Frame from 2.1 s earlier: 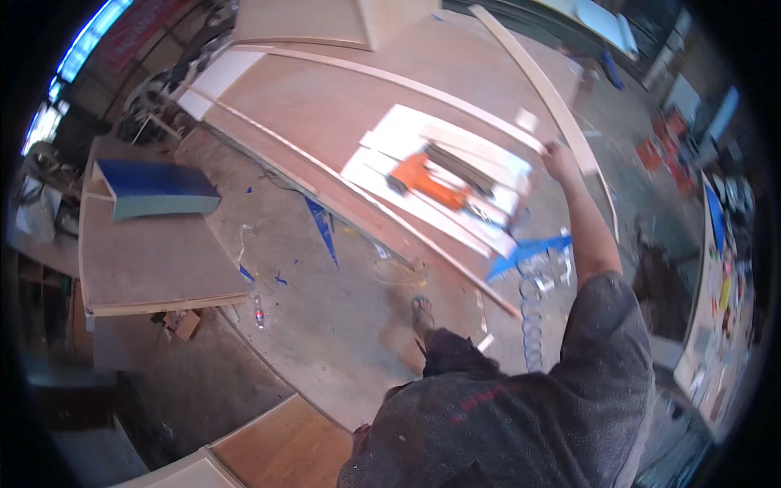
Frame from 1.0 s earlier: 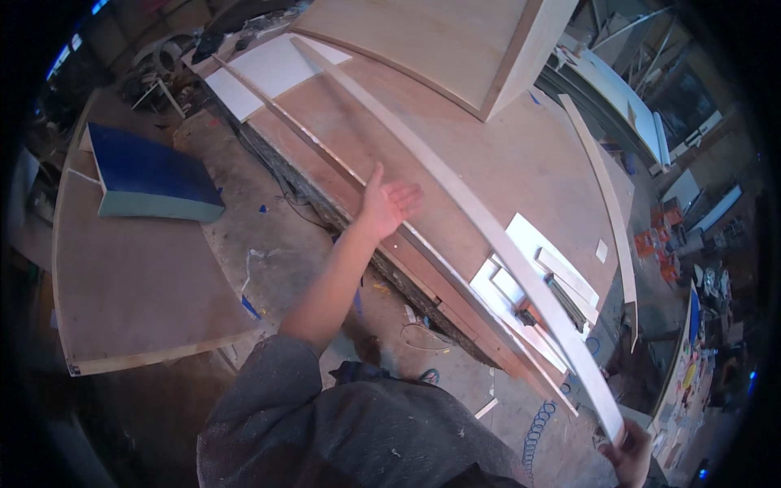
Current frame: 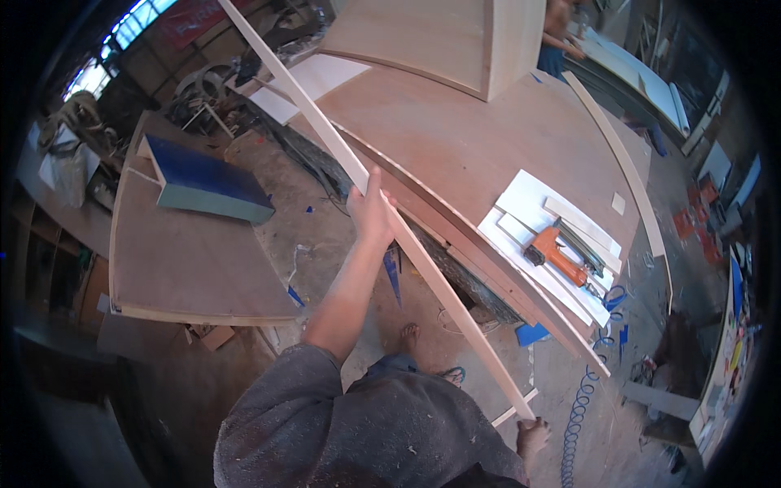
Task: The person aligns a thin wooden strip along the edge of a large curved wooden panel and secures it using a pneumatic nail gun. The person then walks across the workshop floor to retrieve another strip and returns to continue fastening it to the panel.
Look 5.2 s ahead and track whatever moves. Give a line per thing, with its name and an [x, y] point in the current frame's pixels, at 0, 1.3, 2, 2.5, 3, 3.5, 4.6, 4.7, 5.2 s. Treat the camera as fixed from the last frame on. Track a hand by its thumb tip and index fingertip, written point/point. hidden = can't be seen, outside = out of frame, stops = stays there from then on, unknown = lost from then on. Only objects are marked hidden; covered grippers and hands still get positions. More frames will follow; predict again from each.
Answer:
long flat pale wooden strip: [376, 201] [466, 316] [527, 279] [523, 273] [514, 273] [508, 274] [503, 274] [497, 269] [491, 264]
long narrow plywood strip with glued edge: [421, 188] [421, 188] [421, 188] [421, 188] [421, 188] [421, 188] [421, 188] [421, 188] [404, 214]
left hand: [373, 169]/[374, 179] [358, 255]/[359, 241] [476, 267]/[505, 220] [469, 235]/[492, 215] [430, 207]/[450, 190] [411, 208]/[433, 188] [376, 169]/[390, 157] [369, 162]/[383, 151] [363, 153]/[376, 142]
right hand: [516, 429]/[537, 419] [626, 418]/[621, 384] [595, 342]/[580, 327] [576, 329]/[566, 319] [600, 381]/[599, 378] [602, 382]/[600, 379] [610, 403]/[613, 413] [606, 399]/[608, 405] [599, 386]/[599, 387]

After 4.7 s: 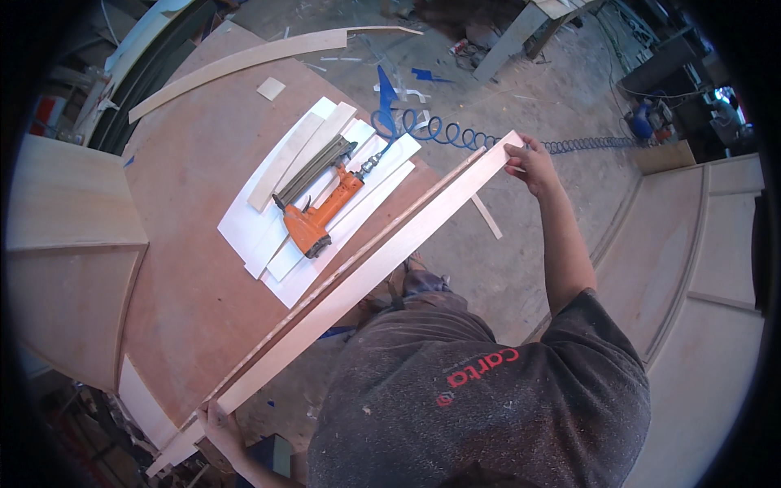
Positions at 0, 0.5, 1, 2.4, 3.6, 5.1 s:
long flat pale wooden strip: [332, 309] [325, 302] [261, 358] [259, 365] [253, 358] [296, 315]
long narrow plywood strip with glued edge: [303, 311] [286, 341] [272, 366] [268, 372] [270, 366] [293, 311]
left hand: [228, 411]/[214, 398] [218, 405]/[204, 392] [229, 397]/[218, 383] [240, 389]/[232, 378] [243, 378]/[236, 366] [388, 272]/[353, 236]
right hand: [508, 146]/[514, 138] [489, 152]/[488, 148] [504, 142]/[501, 138] [509, 144]/[508, 141] [511, 141]/[511, 132] [441, 193]/[443, 190]

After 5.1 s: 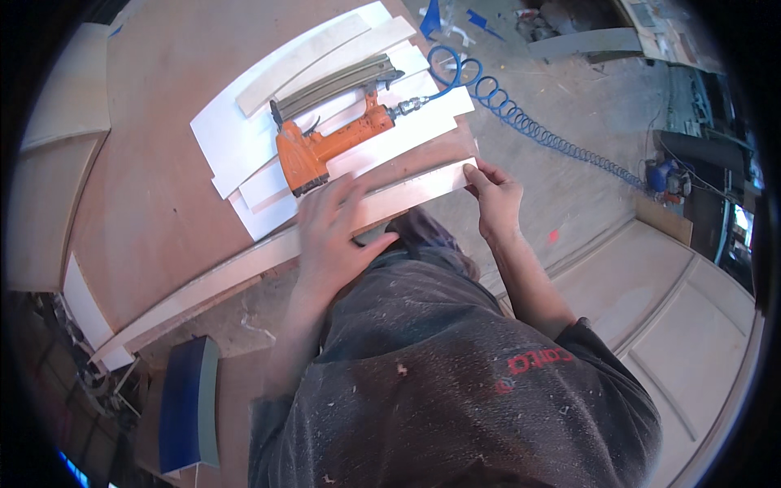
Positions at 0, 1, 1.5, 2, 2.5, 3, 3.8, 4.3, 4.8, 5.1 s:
long flat pale wooden strip: [262, 257] [293, 241] [294, 241] [271, 255] [265, 262] [268, 258] [245, 272] [260, 266] [274, 257] [274, 258]
long narrow plywood strip with glued edge: [259, 248] [291, 228] [292, 227] [268, 240] [262, 247] [264, 245] [240, 260] [254, 253] [269, 245] [269, 244]
orange pneumatic nail gun: [330, 128] [330, 128] [330, 128] [330, 128] [330, 128] [330, 128] [330, 128] [392, 67] [523, 180] [519, 185]
left hand: [384, 238]/[357, 186] [446, 201]/[447, 171] [446, 202]/[448, 172] [449, 202]/[449, 173] [452, 200]/[452, 175] [451, 200]/[450, 173] [453, 196]/[449, 163] [452, 200]/[446, 176] [451, 201]/[455, 167] [452, 200]/[458, 164]
right hand: [469, 167]/[470, 162] [465, 182]/[469, 176] [465, 182]/[468, 179] [472, 179]/[473, 175] [476, 176]/[477, 174] [475, 175]/[476, 174] [383, 142]/[379, 126] [419, 107]/[411, 79] [517, 202]/[518, 179] [513, 207]/[513, 188]

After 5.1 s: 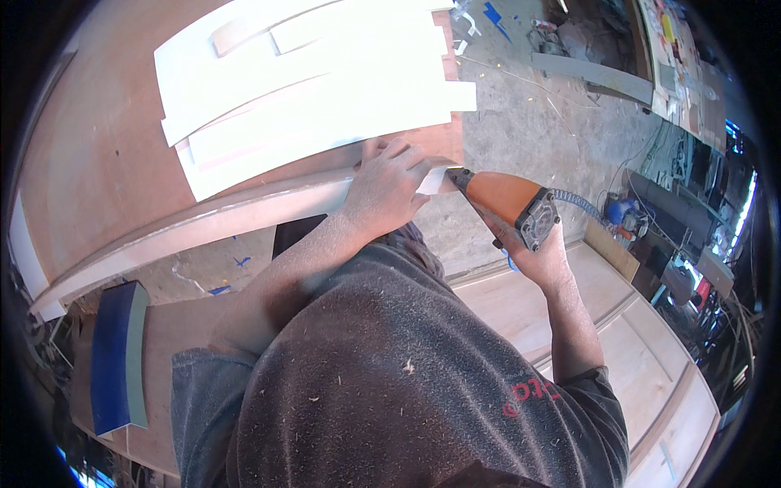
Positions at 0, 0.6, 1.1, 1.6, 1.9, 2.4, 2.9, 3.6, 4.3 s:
long flat pale wooden strip: [217, 226] [217, 226] [215, 226] [213, 226] [212, 227] [209, 227] [205, 228] [203, 227] [200, 231]
long narrow plywood strip with glued edge: [214, 209] [213, 209] [211, 210] [209, 210] [208, 211] [205, 211] [202, 212] [198, 213] [196, 215]
orange pneumatic nail gun: [505, 204] [503, 204] [500, 206] [497, 206] [498, 208] [482, 211] [463, 211] stops
left hand: [426, 196]/[444, 161] [424, 197]/[432, 166] [426, 195]/[427, 169] [370, 204]/[370, 169] [365, 205]/[363, 174] [367, 205]/[364, 176] [370, 203]/[368, 175] [371, 202]/[371, 174] [322, 214]/[318, 182]
right hand: [491, 223]/[495, 202] [494, 224]/[498, 205] [487, 227]/[492, 210] [488, 228]/[492, 213] [483, 228]/[488, 214] [465, 229]/[473, 210] [459, 242]/[464, 219] stops

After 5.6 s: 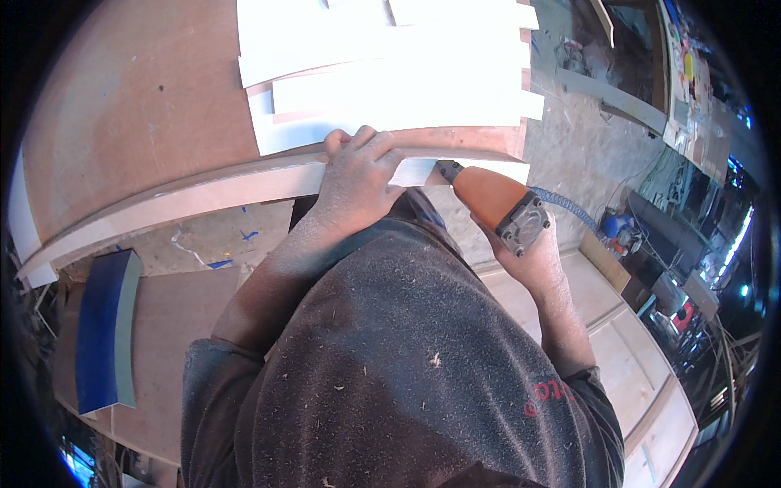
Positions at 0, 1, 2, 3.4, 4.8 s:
long flat pale wooden strip: [244, 189] [240, 192] [230, 192] [219, 194] [216, 192]
long narrow plywood strip with glued edge: [242, 172] [237, 174] [227, 174] [216, 177] [212, 175]
orange pneumatic nail gun: [495, 203] [491, 206] [461, 204] [455, 203] [414, 194]
left hand: [398, 186]/[400, 159] [344, 193]/[340, 161] [348, 188]/[349, 161] [305, 196]/[298, 166] [309, 192]/[306, 165]
right hand: [484, 226]/[492, 206] [482, 236]/[489, 215] [449, 232]/[455, 209] [437, 229]/[445, 206] [406, 227]/[411, 204]

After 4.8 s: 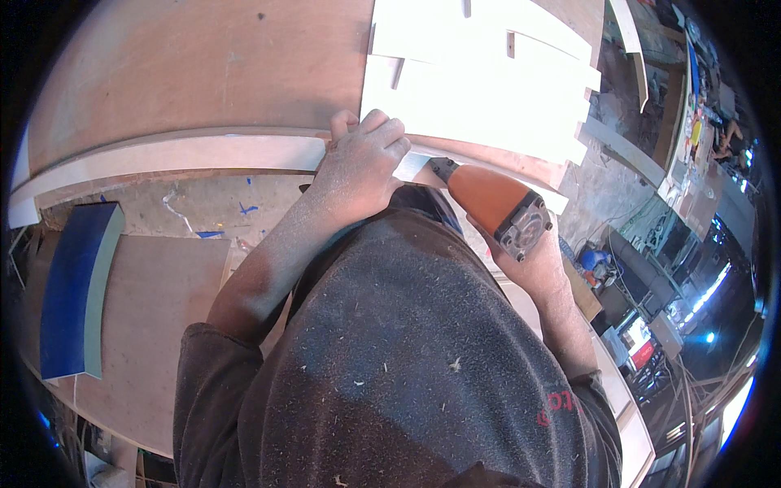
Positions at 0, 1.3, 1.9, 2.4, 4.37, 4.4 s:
long flat pale wooden strip: [287, 152] [327, 155] [409, 165] [408, 168] [384, 163] [382, 163]
long narrow plywood strip with glued edge: [287, 132] [329, 135] [414, 147] [413, 147] [386, 146] [385, 146]
orange pneumatic nail gun: [493, 204] [529, 211] [563, 240] [537, 234] [538, 225] [538, 226]
left hand: [393, 178]/[401, 152] [341, 170]/[349, 143] [421, 174]/[440, 152] [429, 178]/[442, 160] [397, 180]/[414, 151] [397, 180]/[413, 152]
right hand: [482, 230]/[487, 212] [514, 228]/[522, 213] [547, 247]/[555, 233] [527, 258]/[533, 239] stops

